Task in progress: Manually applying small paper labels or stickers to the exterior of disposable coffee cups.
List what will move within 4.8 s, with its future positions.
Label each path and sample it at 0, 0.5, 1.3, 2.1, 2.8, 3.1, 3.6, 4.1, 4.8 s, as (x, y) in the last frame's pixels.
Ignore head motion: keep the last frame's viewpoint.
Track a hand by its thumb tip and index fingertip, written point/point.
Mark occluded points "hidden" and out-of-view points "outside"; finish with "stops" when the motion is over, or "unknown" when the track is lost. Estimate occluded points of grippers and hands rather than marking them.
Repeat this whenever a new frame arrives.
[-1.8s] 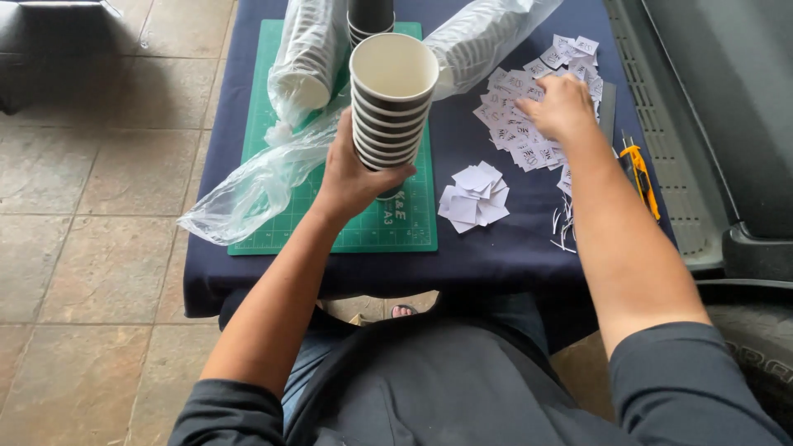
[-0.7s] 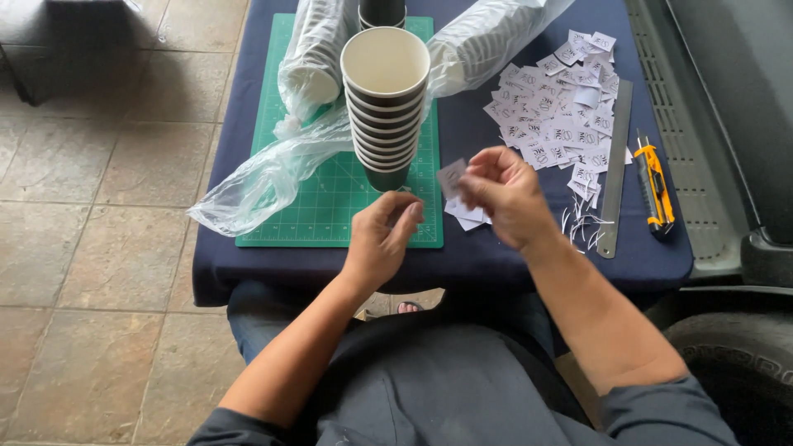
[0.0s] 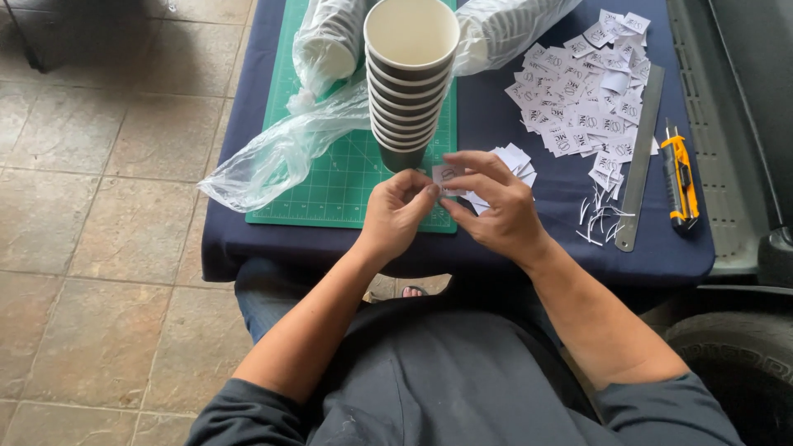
stack of black paper cups: (408, 87) (408, 87) (408, 87) (408, 87) (408, 87) (408, 87) (408, 87) (408, 87) (427, 79)
small white logo sticker: (447, 178) (447, 176) (448, 175) (449, 175) (428, 180) (446, 184) (557, 137) (471, 171) (519, 63)
white sticker backing paper: hidden hidden hidden hidden hidden (438, 180) (485, 153) hidden hidden
left hand: (434, 188)/(435, 190) (439, 191)/(439, 185) (442, 188)/(440, 181) (439, 190)/(439, 181) (432, 194)/(434, 187) (448, 201)/(450, 196) (471, 174)/(476, 182) (462, 188)/(469, 163) (441, 157)/(407, 115)
right hand: (436, 199)/(442, 185) (441, 192)/(442, 183) (441, 193)/(439, 185) (440, 193)/(439, 186) (435, 204)/(436, 185) (455, 196)/(456, 189) (579, 147)/(574, 150) (498, 166)/(502, 153) (480, 145)/(518, 85)

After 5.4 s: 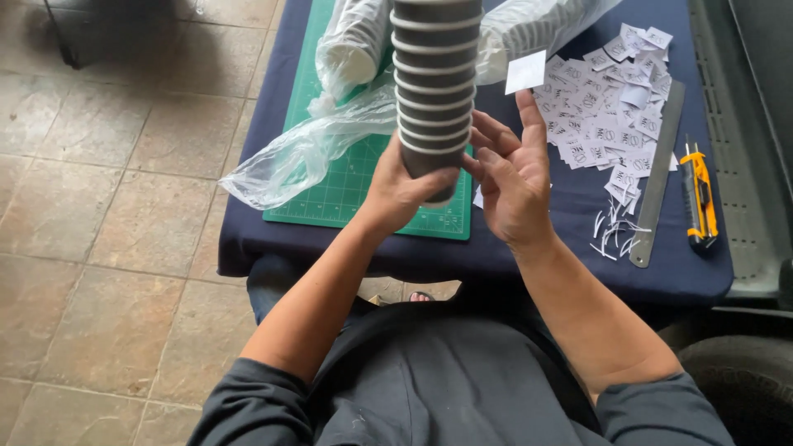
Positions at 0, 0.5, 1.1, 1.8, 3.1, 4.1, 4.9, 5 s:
stack of black paper cups: (435, 84) (407, 95) (417, 101) (424, 103) (422, 106) (479, 104) (450, 173) (437, 175)
black paper cup: (432, 171) (422, 171) (422, 177) (423, 182) (428, 188) (439, 183) (337, 35) (367, 35)
small white logo sticker: (525, 72) (480, 154) (437, 182) (436, 182) (434, 189) hidden (337, 32) (371, 30)
left hand: (465, 173)/(439, 124) (433, 152)/(428, 145) (411, 141)/(432, 152) (413, 147)/(427, 156) (443, 178)/(436, 149) (465, 195)/(420, 118) (339, 27)/outside (373, 26)/outside
right hand: (487, 151)/(524, 95) (495, 158)/(493, 156) (453, 181)/(454, 188) (445, 178)/(451, 183) (435, 172)/(441, 149) (421, 155)/(472, 112) (440, 234)/(438, 168) (426, 235)/(433, 162)

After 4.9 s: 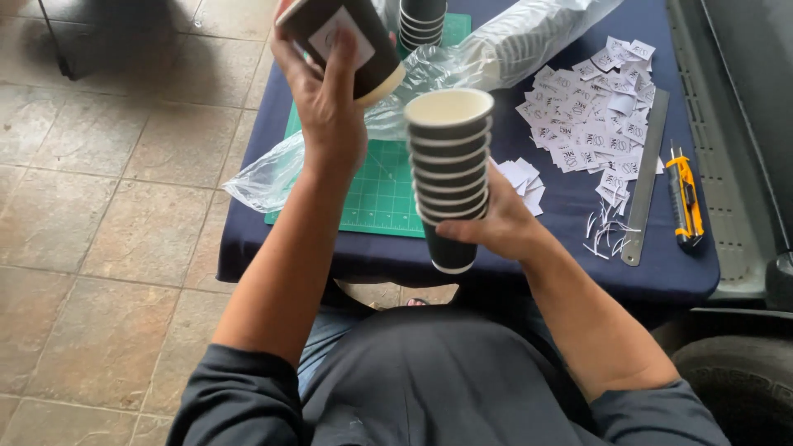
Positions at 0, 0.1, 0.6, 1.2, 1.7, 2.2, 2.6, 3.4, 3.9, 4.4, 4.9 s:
stack of black paper cups: (450, 173) (437, 176) (420, 103) (394, 87) (403, 85) (408, 96) stops
black paper cup: (343, 43) (371, 43) (411, 37) (389, 40) (403, 49) (409, 54) stops
small white logo sticker: (342, 41) (374, 39) hidden hidden hidden hidden hidden hidden hidden hidden hidden
small white logo sticker: hidden hidden hidden hidden (567, 159) (536, 140) (460, 186) (446, 192) (446, 185) stops
left hand: (345, 35)/outside (376, 35)/outside (435, 113)/(408, 69) (423, 107)/(376, 56) (419, 120)/(375, 64) (432, 185)/(432, 178) (444, 186)/(445, 193) (440, 185)/(442, 199) (447, 196)/(447, 194) stops
right hand: (440, 233)/(437, 170) (427, 234)/(432, 165) (413, 178)/(465, 94) (498, 138)/(495, 123) (553, 155)/(576, 149) (538, 146)/(548, 119) (472, 185)/(470, 187) (439, 209)/(440, 200) (446, 199)/(448, 192) stops

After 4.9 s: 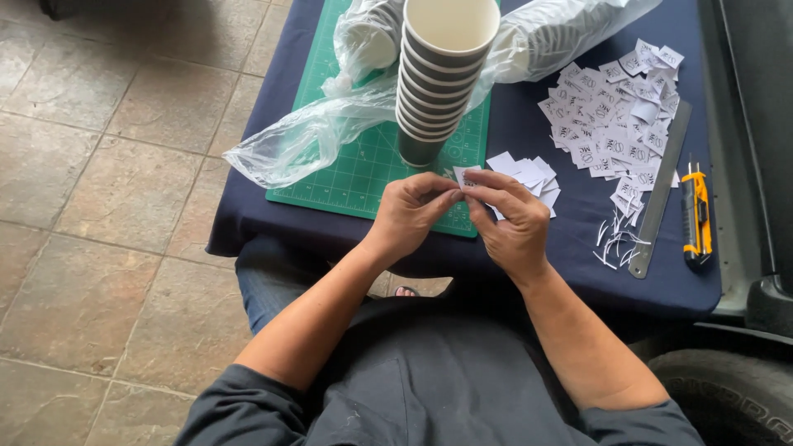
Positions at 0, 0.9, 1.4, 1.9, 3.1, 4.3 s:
stack of black paper cups: (439, 79) (439, 79) (439, 79) (439, 79) (439, 79) (473, 88)
black paper cup: (450, 30) (450, 30) (450, 30) (450, 30) (450, 30) (492, 23)
small white logo sticker: (468, 177) (470, 177) (472, 178) (456, 186) (517, 156) (556, 108)
left hand: (461, 192)/(462, 184) (461, 194)/(462, 189) (460, 196)/(460, 188) (460, 201)/(464, 196) (511, 185)/(520, 163) (458, 150)/(431, 97)
right hand: (462, 193)/(462, 188) (464, 192)/(463, 189) (465, 195)/(464, 192) (456, 208)/(460, 191) (512, 186)/(516, 176) (497, 175)/(548, 127)

